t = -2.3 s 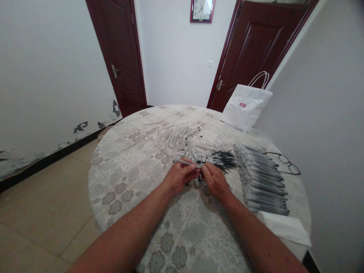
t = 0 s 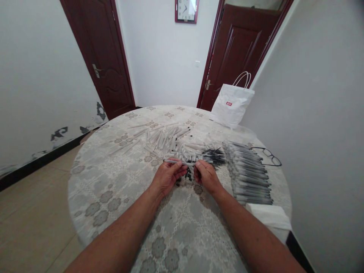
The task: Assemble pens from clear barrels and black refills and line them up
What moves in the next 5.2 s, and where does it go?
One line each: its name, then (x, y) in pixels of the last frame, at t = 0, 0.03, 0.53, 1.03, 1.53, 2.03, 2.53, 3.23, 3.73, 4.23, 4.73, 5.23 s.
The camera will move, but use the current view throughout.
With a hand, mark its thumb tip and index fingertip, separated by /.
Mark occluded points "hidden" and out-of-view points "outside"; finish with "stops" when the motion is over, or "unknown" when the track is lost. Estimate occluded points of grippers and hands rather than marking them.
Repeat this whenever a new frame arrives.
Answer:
clear pen: (179, 162) (179, 162) (182, 162) (181, 160) (174, 159) (173, 157) (172, 157) (170, 158) (171, 157) (173, 158) (174, 159) (184, 163)
left hand: (183, 163)/(179, 162) (183, 163)/(179, 162) (182, 162)/(179, 160) (179, 159)/(176, 158) (173, 156)/(172, 158) (172, 156)/(172, 158) (172, 156)/(171, 158) (171, 156)/(170, 157) (173, 156)/(171, 158) (173, 156)/(171, 157) (173, 156)/(172, 158) (182, 161)/(181, 161)
right hand: (197, 163)/(195, 172) (197, 163)/(195, 172) (198, 160)/(198, 172) (201, 160)/(198, 169) (206, 140)/(210, 139) unknown

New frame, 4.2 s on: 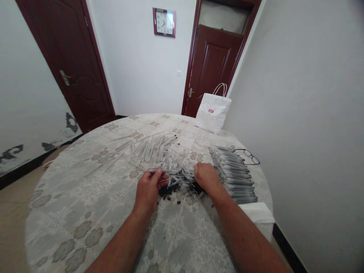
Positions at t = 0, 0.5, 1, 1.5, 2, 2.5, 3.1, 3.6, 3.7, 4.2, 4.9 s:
clear pen: (163, 171) (164, 172) (175, 175) (226, 149) (226, 151) hidden hidden hidden hidden hidden hidden
left hand: (163, 169)/(161, 170) (163, 169)/(162, 171) (172, 173)/(172, 173) (170, 172)/(171, 175) (164, 173)/(165, 172) (154, 178)/(160, 173) (159, 181)/(163, 176) (167, 183)/(168, 180) (168, 183)/(169, 180) (172, 184)/(174, 180) (172, 185)/(174, 182)
right hand: (195, 165)/(199, 169) (196, 169)/(200, 173) (183, 179)/(181, 176) (232, 153)/(230, 152) (235, 155)/(232, 153) (191, 188)/(187, 185) (188, 188)/(185, 185) (198, 181)/(196, 177) (197, 181)/(195, 179) (190, 184)/(185, 181) (201, 177)/(198, 175)

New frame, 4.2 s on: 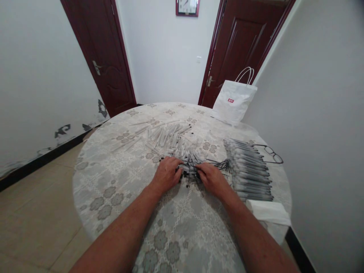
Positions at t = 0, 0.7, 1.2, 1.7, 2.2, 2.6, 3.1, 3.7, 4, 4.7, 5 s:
clear pen barrel: hidden hidden hidden hidden hidden (159, 146) (173, 159) (169, 158) (168, 157) (169, 155) (170, 155)
black pen refill: hidden hidden hidden hidden hidden hidden (196, 163) (189, 175) (185, 176) (191, 167) (191, 166)
left hand: (182, 168)/(184, 165) (181, 169)/(184, 167) (166, 160)/(170, 156) (154, 154)/(158, 152) (155, 159)/(158, 159) (161, 150)/(163, 144) (173, 157)/(172, 154) (168, 153)/(168, 152) (162, 151)/(162, 150) stops
right hand: (199, 171)/(194, 168) (211, 166)/(209, 165) (206, 166)/(202, 163) (206, 167)/(202, 165) (207, 167)/(202, 166) (203, 171)/(197, 165) (202, 169)/(196, 165) (196, 179)/(193, 177) (189, 182)/(187, 179) (196, 175)/(194, 175) (197, 175)/(194, 175)

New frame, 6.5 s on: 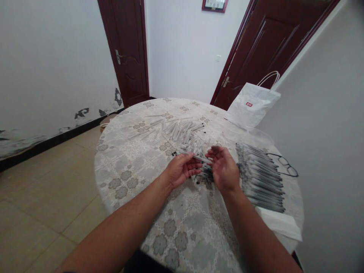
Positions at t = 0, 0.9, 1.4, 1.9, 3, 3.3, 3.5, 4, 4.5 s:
clear pen barrel: (199, 159) (188, 152) (193, 156) (194, 158) (190, 154) (189, 154) (188, 154) (190, 155) (192, 155)
left hand: (193, 154)/(195, 156) (190, 151)/(186, 151) (193, 154)/(191, 156) (195, 155)/(194, 157) (193, 152)/(187, 153) stops
right hand: (223, 151)/(210, 151) (205, 165)/(203, 167) (205, 163)/(201, 161) (205, 165)/(201, 160) (204, 161)/(204, 159) (203, 162)/(202, 159) (202, 162)/(201, 160) (207, 161)/(204, 169) (207, 162)/(204, 169)

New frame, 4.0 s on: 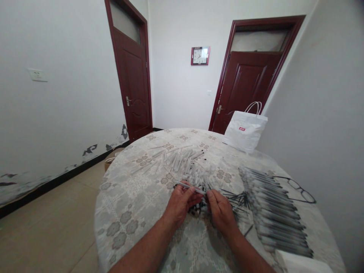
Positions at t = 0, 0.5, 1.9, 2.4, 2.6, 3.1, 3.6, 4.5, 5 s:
clear pen barrel: (191, 188) (193, 188) (193, 188) (193, 189) (193, 188) (207, 180) (204, 181) (194, 186) (194, 186)
left hand: (195, 187)/(190, 187) (195, 187)/(190, 187) (196, 187)/(191, 186) (197, 188)/(192, 187) (199, 189)/(194, 188) (199, 208)/(201, 202) (199, 206)/(199, 201) (179, 175)/(179, 174) (182, 176)/(182, 176)
right hand: (209, 193)/(208, 202) (209, 194)/(208, 203) (210, 195)/(208, 203) (210, 196)/(208, 202) (209, 196)/(207, 198) (219, 189)/(215, 187) (217, 190)/(214, 188) (211, 196)/(208, 193) (208, 198)/(206, 195)

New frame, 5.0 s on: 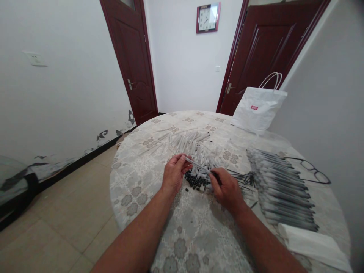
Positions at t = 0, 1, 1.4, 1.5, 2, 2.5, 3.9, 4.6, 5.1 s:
clear pen barrel: (197, 165) (203, 169) (260, 162) (269, 158) (270, 154) hidden hidden hidden hidden
clear pen barrel: hidden hidden hidden hidden hidden hidden hidden (174, 158) (184, 159)
left hand: (185, 156)/(185, 156) (196, 162)/(196, 160) (196, 161)/(195, 163) (196, 162)/(195, 163) (197, 164)/(196, 165) (188, 165)/(188, 162) (178, 161)/(181, 158) (173, 166)/(176, 162) (187, 161)/(187, 156)
right hand: (212, 176)/(210, 173) (208, 177)/(206, 176) (264, 167)/(262, 167) (279, 165)/(278, 165) (286, 160)/(280, 158) (229, 171)/(226, 169) (217, 177)/(218, 179) (220, 173)/(215, 169) (223, 170)/(220, 160)

